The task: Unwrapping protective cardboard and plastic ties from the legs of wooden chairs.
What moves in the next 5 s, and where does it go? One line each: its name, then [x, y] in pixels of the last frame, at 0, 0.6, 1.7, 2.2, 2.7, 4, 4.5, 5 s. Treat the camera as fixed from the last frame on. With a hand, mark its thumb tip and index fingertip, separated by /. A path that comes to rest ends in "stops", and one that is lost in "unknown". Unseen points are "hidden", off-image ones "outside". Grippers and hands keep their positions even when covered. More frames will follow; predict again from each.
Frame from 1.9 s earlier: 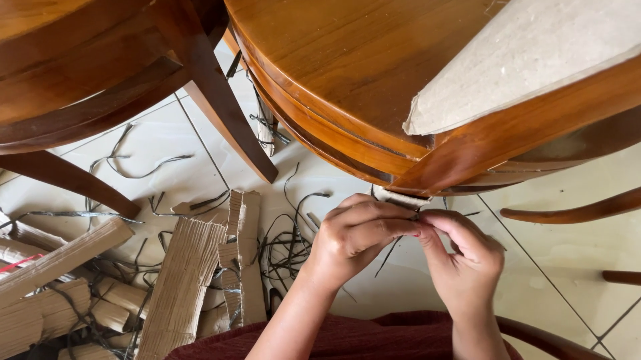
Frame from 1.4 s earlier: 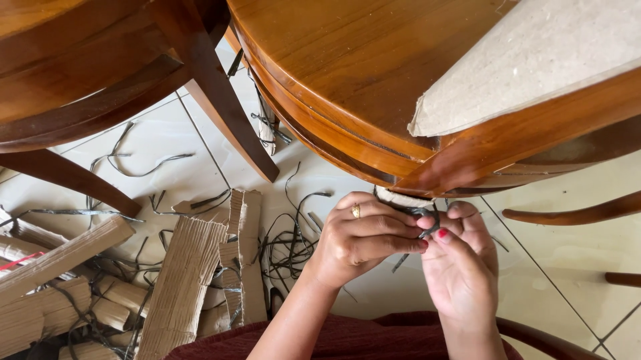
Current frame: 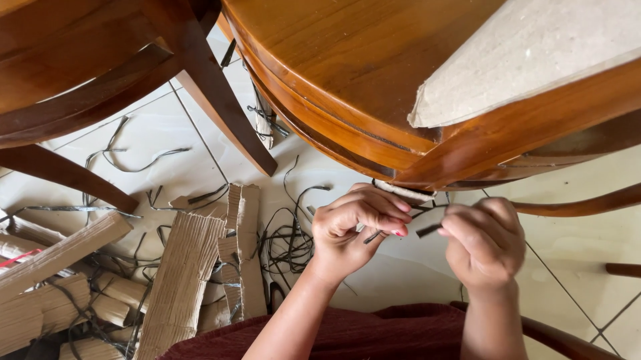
black plastic tie: [421, 210] [414, 203] [408, 202] [419, 200] [423, 202] [423, 215] [422, 213] [420, 208]
left hand: [406, 226]/[401, 231] [378, 219]/[369, 218] [373, 210]/[360, 211] [409, 217]/[416, 221] [411, 210]/[419, 224] [427, 222]/[427, 214] [417, 216]/[413, 216] [415, 219]/[414, 202]
right hand: [452, 209]/[441, 221] [470, 205]/[456, 207] [430, 190]/[434, 195] [429, 188]/[430, 192] [437, 184]/[436, 191] [428, 246]/[425, 239] [433, 218]/[431, 220] [432, 210]/[423, 219]

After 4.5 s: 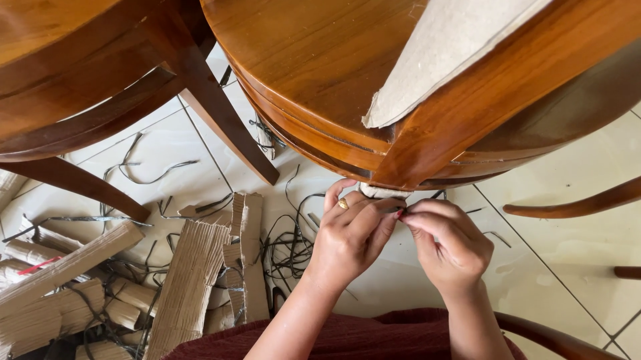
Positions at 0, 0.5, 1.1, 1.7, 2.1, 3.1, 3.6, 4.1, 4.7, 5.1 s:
black plastic tie: [403, 209] [400, 204] [398, 207] [395, 210] [397, 206] [380, 199] stops
black plastic tie: hidden hidden hidden hidden hidden hidden [306, 252] [430, 244] [410, 198] [349, 178]
left hand: [395, 211]/[392, 210] [395, 214]/[391, 197] [393, 209]/[375, 200] [397, 221]/[357, 219] [386, 215]/[349, 232] outside [369, 358]/[367, 349] [338, 300]/[335, 285] [334, 212]/[346, 207] [329, 174]/[343, 162]
right hand: [412, 212]/[409, 215] [410, 205]/[403, 214] [412, 206]/[406, 211] [402, 218]/[405, 214] [427, 186]/[422, 200] [306, 260]/[306, 252] [308, 256]/[304, 252] [442, 267]/[434, 263] [418, 200]/[409, 200] [409, 201]/[406, 205]

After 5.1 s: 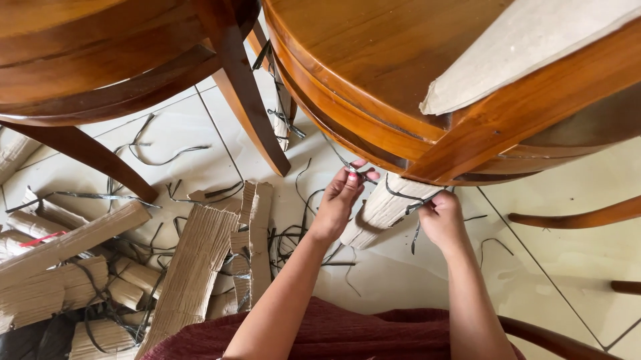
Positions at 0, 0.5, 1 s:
black plastic tie: [369, 178] [391, 222] [397, 230]
left hand: [353, 173]/[365, 162] [378, 224]/[380, 221] [388, 227]/[390, 225]
right hand: [424, 206]/[421, 209] [416, 217]/[416, 215] [395, 253]/[394, 257]

